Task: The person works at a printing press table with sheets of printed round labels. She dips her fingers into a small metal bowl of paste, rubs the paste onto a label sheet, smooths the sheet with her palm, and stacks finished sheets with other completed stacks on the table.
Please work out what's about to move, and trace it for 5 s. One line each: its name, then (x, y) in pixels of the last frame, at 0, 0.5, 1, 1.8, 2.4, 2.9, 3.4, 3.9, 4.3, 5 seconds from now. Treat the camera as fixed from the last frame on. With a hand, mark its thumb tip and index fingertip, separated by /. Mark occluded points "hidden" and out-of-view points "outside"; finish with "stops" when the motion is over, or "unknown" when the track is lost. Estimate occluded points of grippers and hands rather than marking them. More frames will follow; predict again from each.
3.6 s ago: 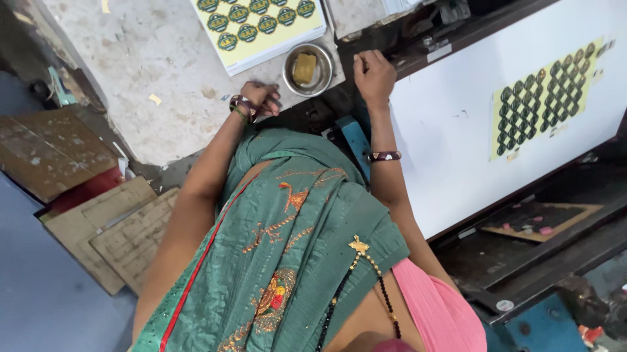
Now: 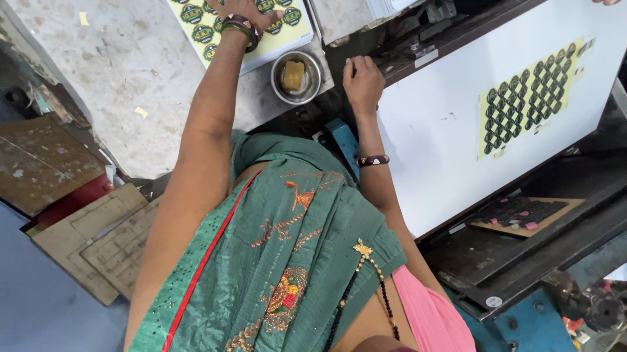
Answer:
right hand: (349, 60)/(353, 65) (348, 59)/(352, 65) (348, 58)/(352, 64) (347, 57)/(352, 62) (344, 57)/(349, 61) (351, 52)/(354, 56) (352, 54)/(355, 59) (351, 54)/(355, 58) (307, 75)/(313, 63) (282, 95)/(290, 67)

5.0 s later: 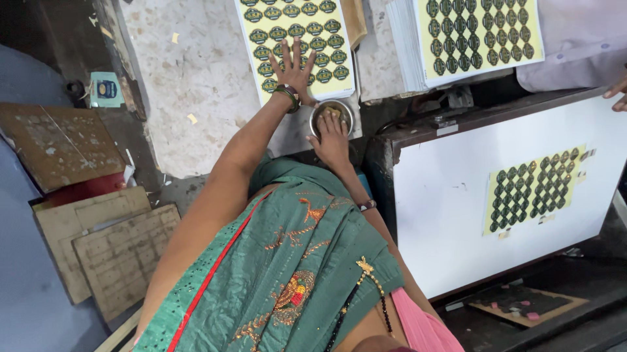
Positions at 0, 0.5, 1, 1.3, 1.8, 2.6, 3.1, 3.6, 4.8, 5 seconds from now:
left hand: (317, 107)/(314, 48) (318, 107)/(314, 50) (328, 103)/(317, 46) (324, 61)/(310, 12) (282, 18)/outside (299, 32)/outside (278, 14)/outside outside (289, 67)/(296, 70) (294, 52)/(302, 51)
right hand: (308, 137)/(321, 115) (303, 135)/(321, 112) (306, 132)/(324, 111) (308, 134)/(320, 113) (318, 134)/(327, 118) (310, 146)/(319, 121) (309, 140)/(316, 116) (318, 133)/(325, 127) (313, 132)/(317, 129) (317, 129)/(319, 123)

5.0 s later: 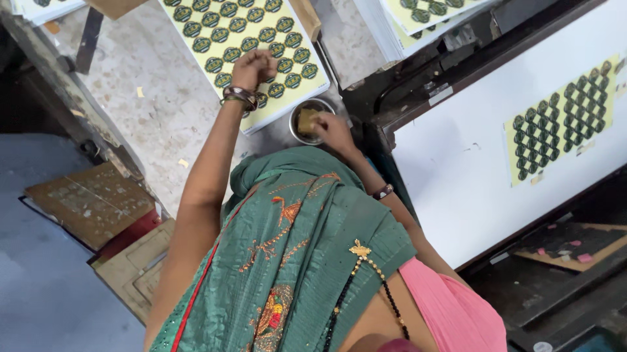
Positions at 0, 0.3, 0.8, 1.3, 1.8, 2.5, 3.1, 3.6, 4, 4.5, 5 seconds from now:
left hand: (265, 57)/(272, 53) (247, 44)/(267, 43) (229, 40)/(257, 35) (252, 15)/(274, 15) (275, 63)/(281, 60) (286, 103)/(292, 105) (314, 128)/(309, 127) (287, 113)/(288, 112) (286, 109)/(288, 108) (276, 126)/(280, 124) unknown
right hand: (313, 125)/(312, 118) (334, 67)/(327, 61) (484, 134)/(480, 122) (253, 92)/(246, 73) (296, 122)/(293, 118) (288, 77)/(285, 95) (276, 127)/(272, 127) (303, 128)/(304, 117) (298, 135)/(301, 115) (308, 132)/(310, 130) (294, 151)/(300, 159)

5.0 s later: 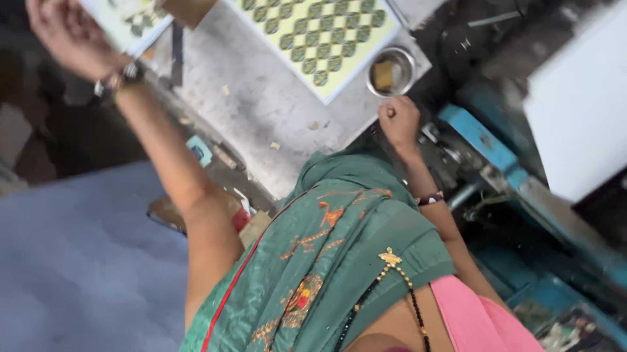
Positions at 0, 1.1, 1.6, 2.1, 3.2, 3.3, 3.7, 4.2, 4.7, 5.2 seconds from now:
yellow sheet of dark printed labels: hidden hidden hidden outside (325, 13) (326, 14) (330, 27) (332, 16) stops
right hand: (382, 106)/(390, 112) (490, 69)/(489, 67) unknown

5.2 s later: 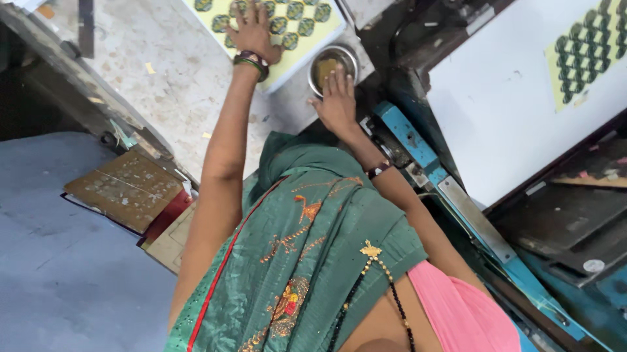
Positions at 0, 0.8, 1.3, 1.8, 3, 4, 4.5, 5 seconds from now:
left hand: (283, 49)/(260, 1) (276, 49)/(256, 0) (274, 49)/outside (268, 45)/(252, 14) (269, 49)/(249, 9) (267, 46)/outside (260, 47)/(235, 5) (337, 62)/(337, 48)
right hand: (307, 100)/(326, 75) (326, 91)/(328, 83) (320, 81)/(325, 82) (307, 79)/(307, 74) (315, 76)/(318, 75) (325, 79)/(325, 75) unknown

